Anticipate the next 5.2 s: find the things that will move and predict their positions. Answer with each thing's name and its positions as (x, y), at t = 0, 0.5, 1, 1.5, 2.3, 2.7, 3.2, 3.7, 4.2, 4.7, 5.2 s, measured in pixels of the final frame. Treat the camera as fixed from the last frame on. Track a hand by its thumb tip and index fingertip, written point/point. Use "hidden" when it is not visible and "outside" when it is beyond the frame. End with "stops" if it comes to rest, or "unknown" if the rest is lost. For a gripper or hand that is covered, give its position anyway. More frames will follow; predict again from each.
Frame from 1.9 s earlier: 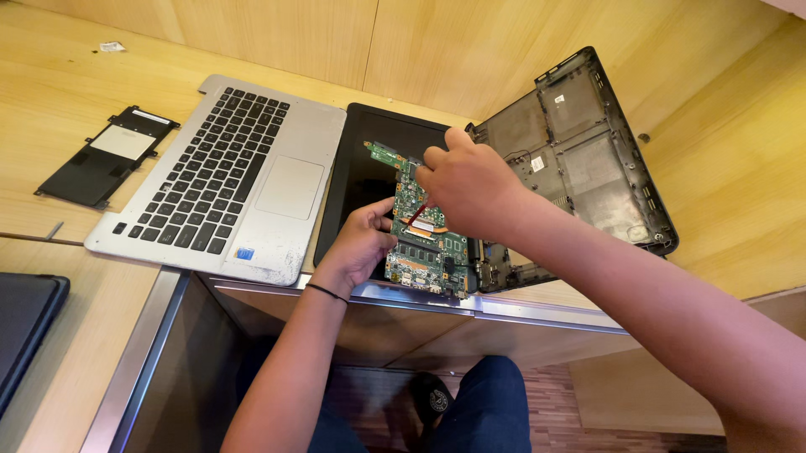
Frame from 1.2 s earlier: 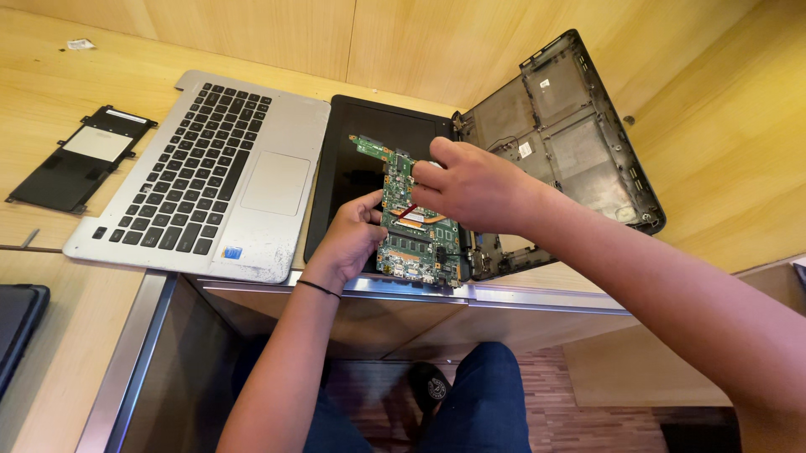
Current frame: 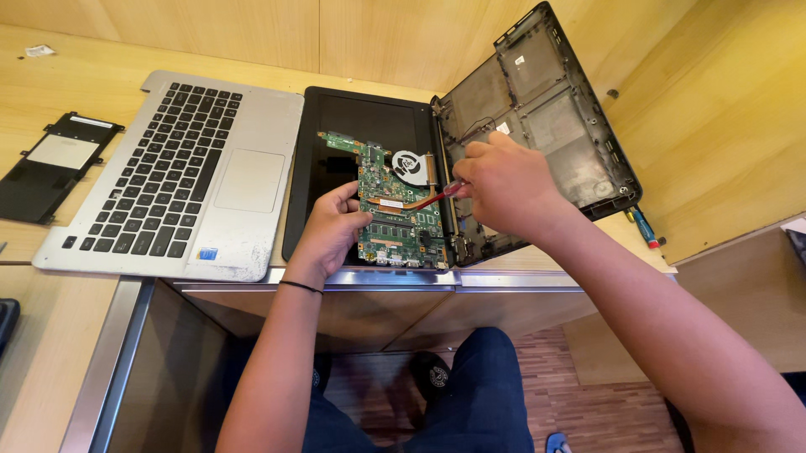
green laptop motherboard with fan: (398, 205) (398, 204) (398, 204) (398, 203) (397, 203) (402, 203) (404, 205) (406, 210) (422, 212) stops
red screwdriver with clear collar: (451, 190) (447, 190) (446, 190) (443, 191) (434, 182) (434, 182) (422, 180) (424, 183) (423, 189) (425, 171) (417, 185)
left hand: (371, 220)/(363, 183) (372, 220)/(357, 181) (372, 220)/(360, 180) (373, 219)/(362, 178) (378, 222)/(364, 177) (377, 222)/(361, 178) (381, 222)/(369, 177) (371, 224)/(366, 201) (402, 209)/(400, 184) (426, 187)/(417, 172) (422, 202)/(418, 194)
right hand: (456, 194)/(471, 188) (454, 195)/(469, 188) (453, 194)/(463, 187) (452, 195)/(456, 184) (450, 180)/(437, 161) (444, 181)/(434, 162) (428, 177)/(422, 164) (416, 178)/(433, 152) (424, 176)/(446, 168) (428, 162)/(427, 163) (412, 175)/(440, 167)

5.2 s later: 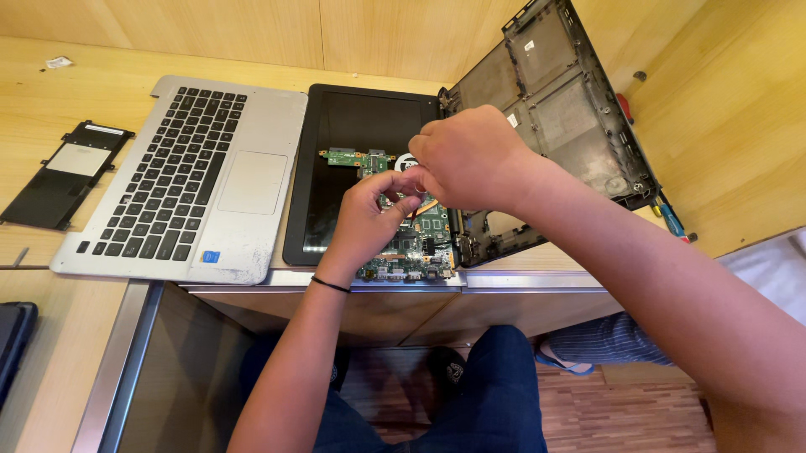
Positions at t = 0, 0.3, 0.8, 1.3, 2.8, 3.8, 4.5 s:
red screwdriver with clear collar: (414, 184) (408, 184) (416, 186) (414, 199) (438, 173) (421, 160) (420, 155)
left hand: (421, 202)/(417, 193) (421, 197)/(419, 194) (428, 196)/(421, 193) (376, 200)/(386, 197) (378, 225)/(379, 206) (439, 179)/(422, 167) (428, 176)/(419, 152)
right hand: (409, 174)/(439, 164) (422, 185)/(404, 169) (412, 177)/(443, 165) (405, 193)/(424, 171) (441, 170)/(445, 158) (420, 169)/(421, 160) (420, 155)/(433, 136)

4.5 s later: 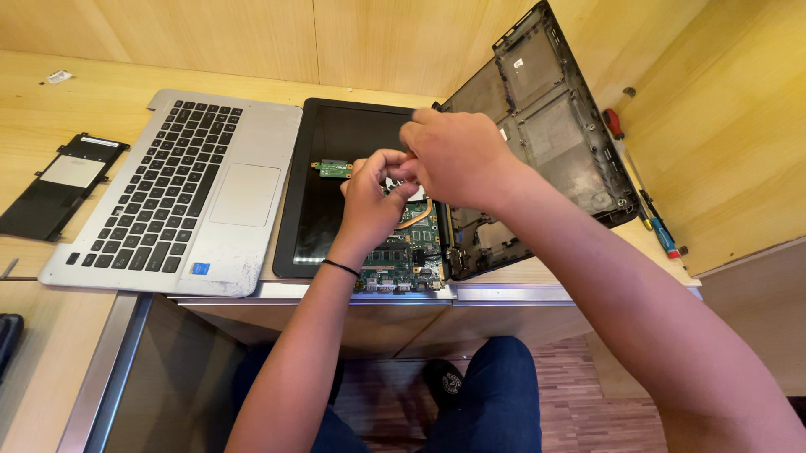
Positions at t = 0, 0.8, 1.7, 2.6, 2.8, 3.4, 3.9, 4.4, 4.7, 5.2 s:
red screwdriver with clear collar: (409, 169) (407, 175) (408, 170) (428, 205) (428, 204) (425, 206) (408, 211) (399, 219) (462, 230) (552, 245)
left hand: (417, 189)/(408, 165) (422, 195)/(416, 184) (408, 190)/(401, 140) (376, 249)/(386, 239) (376, 249)/(387, 239) (375, 249)/(387, 239) (375, 251)/(386, 240) (381, 240)/(388, 222) (405, 213)/(394, 214) (419, 217)/(409, 203)
right hand: (410, 168)/(422, 150) (403, 161)/(438, 151) (407, 167)/(415, 148) (430, 207)/(436, 199) (428, 203)/(437, 196) (424, 210)/(435, 200) (405, 201)/(419, 186) (398, 215)/(401, 211) (386, 207)/(403, 195) (415, 206)/(418, 189)

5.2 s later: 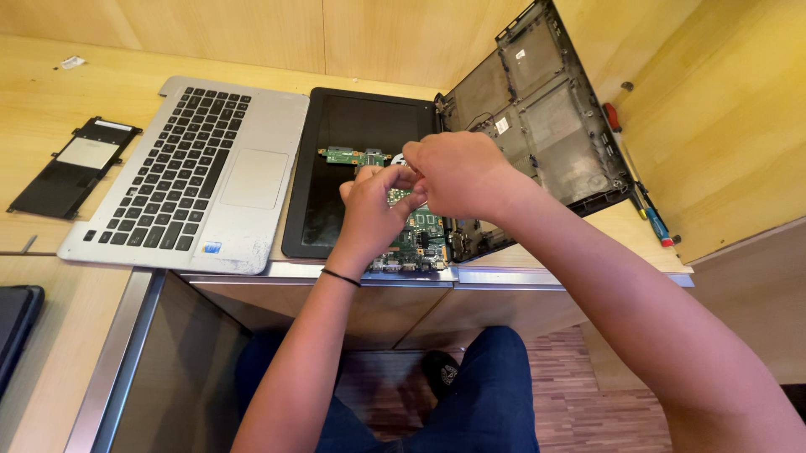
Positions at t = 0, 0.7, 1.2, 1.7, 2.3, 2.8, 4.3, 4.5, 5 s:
red screwdriver with clear collar: (553, 230) (648, 250) (631, 244) (635, 284) (570, 365) (554, 377) (508, 199) (443, 155) (412, 163)
left hand: (426, 200)/(417, 186) (381, 218)/(391, 210) (379, 217)/(389, 212) (399, 228)/(411, 219) (513, 327)/(510, 314) (485, 327)/(492, 330) (372, 207)/(377, 196) (355, 212)/(370, 199) (358, 221)/(369, 210)
right hand: (423, 189)/(427, 172) (652, 264)/(652, 250) (632, 253)/(632, 240) (639, 299)/(640, 281) (572, 381)/(576, 354) (558, 394)/(562, 366) (527, 200)/(571, 178) (454, 146)/(473, 123) (422, 154)/(430, 129)

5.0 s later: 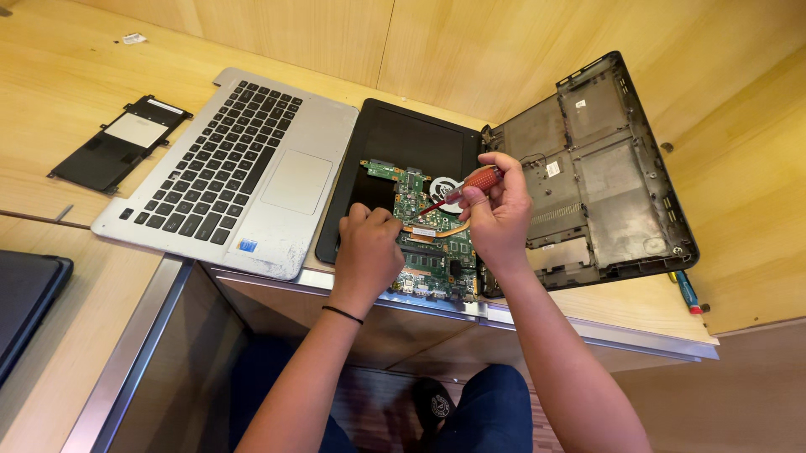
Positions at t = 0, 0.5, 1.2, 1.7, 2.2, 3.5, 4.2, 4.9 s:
red screwdriver with clear collar: (457, 193) (445, 193) (447, 192) (451, 196) (450, 196) (444, 193) (440, 194) (430, 189)
left hand: (387, 241)/(400, 231) (388, 239)/(399, 231) (395, 227)/(398, 215) (395, 222)/(393, 223) (391, 220)/(391, 223) (387, 229)/(399, 218) (383, 238)/(400, 222) (390, 233)/(401, 219)
right hand: (468, 185)/(481, 162) (454, 185)/(463, 163) (455, 184)/(466, 160) (467, 187)/(481, 164) (466, 187)/(482, 162) (450, 185)/(461, 159) (446, 185)/(457, 159) (426, 180)/(437, 158)

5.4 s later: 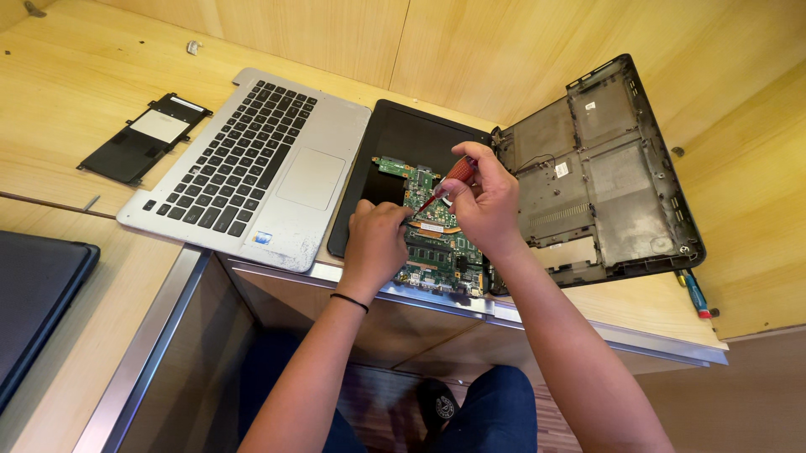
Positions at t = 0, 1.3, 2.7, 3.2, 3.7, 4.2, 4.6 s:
red screwdriver with clear collar: (446, 186) (437, 178) (467, 176) (489, 189) (562, 282) (578, 327) (578, 329)
left hand: (403, 229)/(413, 214) (435, 198)/(432, 193) (404, 208)/(411, 191) (425, 212)/(430, 204) (437, 248)/(437, 242) (451, 304)/(451, 305) (450, 304)/(452, 303)
right hand: (442, 178)/(454, 155) (442, 162)/(430, 140) (507, 157)/(503, 145) (538, 169)/(535, 157) (556, 278)/(572, 263) (568, 325)/(632, 296) (562, 325)/(627, 299)

